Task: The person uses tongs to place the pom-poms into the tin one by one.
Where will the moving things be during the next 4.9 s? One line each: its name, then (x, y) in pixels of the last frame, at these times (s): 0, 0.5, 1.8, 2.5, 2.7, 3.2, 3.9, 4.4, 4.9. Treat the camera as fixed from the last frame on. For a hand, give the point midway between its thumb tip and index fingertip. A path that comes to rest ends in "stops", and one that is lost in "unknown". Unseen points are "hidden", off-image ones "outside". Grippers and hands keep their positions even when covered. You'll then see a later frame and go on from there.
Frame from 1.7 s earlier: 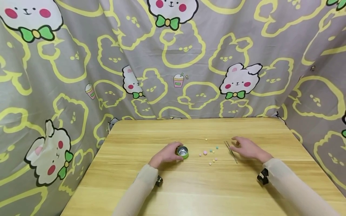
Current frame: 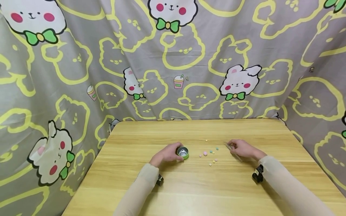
metal tweezers: (232, 150) (232, 146) (227, 148) (227, 148) (227, 148) (227, 148) (227, 148) (224, 146) (219, 145)
teal pom-pom: (217, 149) (217, 149) (217, 149) (217, 149) (217, 149) (217, 149) (217, 148) (216, 146) (211, 145)
right hand: (230, 148) (232, 148) (226, 150) (226, 149) (226, 149) (226, 149) (226, 149) (224, 146) (219, 146)

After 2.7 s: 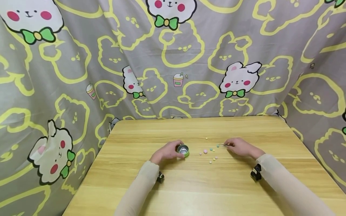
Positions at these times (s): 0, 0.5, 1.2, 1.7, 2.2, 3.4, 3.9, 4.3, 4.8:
metal tweezers: (227, 146) (227, 146) (227, 145) (224, 144) (219, 142) (200, 142) (195, 144) stops
teal pom-pom: (218, 146) (218, 146) (217, 146) (216, 144) (211, 143) (191, 143) (187, 145) (185, 145) hidden
right hand: (226, 147) (226, 147) (226, 146) (224, 144) (219, 143) (199, 144) (194, 146) stops

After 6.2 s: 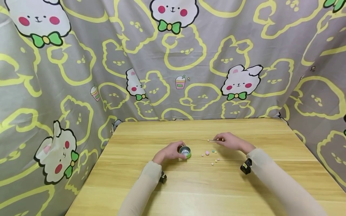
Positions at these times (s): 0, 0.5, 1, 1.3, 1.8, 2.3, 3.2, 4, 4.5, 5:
metal tweezers: (216, 140) (225, 147) (225, 149) (225, 150) (225, 151) (225, 151) (224, 147) (209, 141) (200, 142) (196, 145)
yellow pom-pom: (216, 152) (216, 152) (216, 152) (216, 152) (216, 152) (215, 152) (215, 148) (200, 142) (191, 144) (187, 147)
right hand: (216, 142) (224, 148) (224, 151) (224, 152) (224, 152) (224, 152) (224, 148) (209, 143) (199, 145) (195, 147)

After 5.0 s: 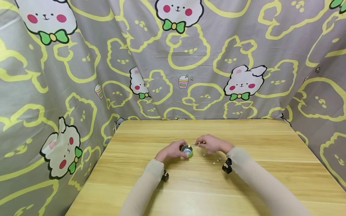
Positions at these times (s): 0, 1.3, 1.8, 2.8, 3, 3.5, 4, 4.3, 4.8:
metal tweezers: (198, 144) (207, 143) (220, 144) (230, 153) (229, 155) (228, 157) (228, 158) (229, 156) (226, 149)
pale pink pom-pom: (220, 160) (220, 160) (220, 160) (220, 160) (220, 160) (220, 160) (220, 159) (220, 157) (217, 149)
right hand: (198, 146) (206, 144) (219, 145) (229, 155) (228, 157) (228, 159) (227, 159) (228, 157) (226, 151)

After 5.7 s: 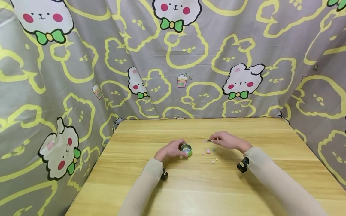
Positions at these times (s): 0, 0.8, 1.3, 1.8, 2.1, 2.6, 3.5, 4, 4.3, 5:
metal tweezers: (212, 140) (200, 139) (196, 142) (195, 144) (195, 144) (196, 144) (213, 144) (223, 149) (225, 152) (225, 157)
pale pink pom-pom: (203, 141) (192, 141) (188, 144) (187, 146) (187, 147) hidden hidden hidden hidden hidden
right hand: (211, 142) (199, 142) (195, 144) (194, 146) (194, 146) (194, 146) (211, 146) (222, 151) (225, 155) (225, 159)

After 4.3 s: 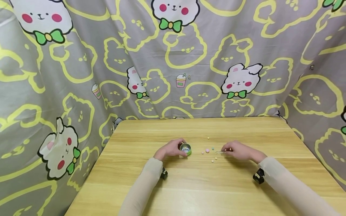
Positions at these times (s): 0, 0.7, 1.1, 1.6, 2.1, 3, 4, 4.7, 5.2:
metal tweezers: (224, 151) (224, 155) (224, 156) (224, 156) (225, 153) (208, 141) (196, 141) (194, 142) (199, 143)
pale yellow pom-pom: (216, 158) (216, 158) (216, 158) (215, 158) (216, 154) (199, 142) (187, 142) (186, 149) hidden
right hand: (224, 153) (224, 158) (223, 159) (222, 158) (223, 155) (207, 143) (195, 143) (193, 144) (198, 145)

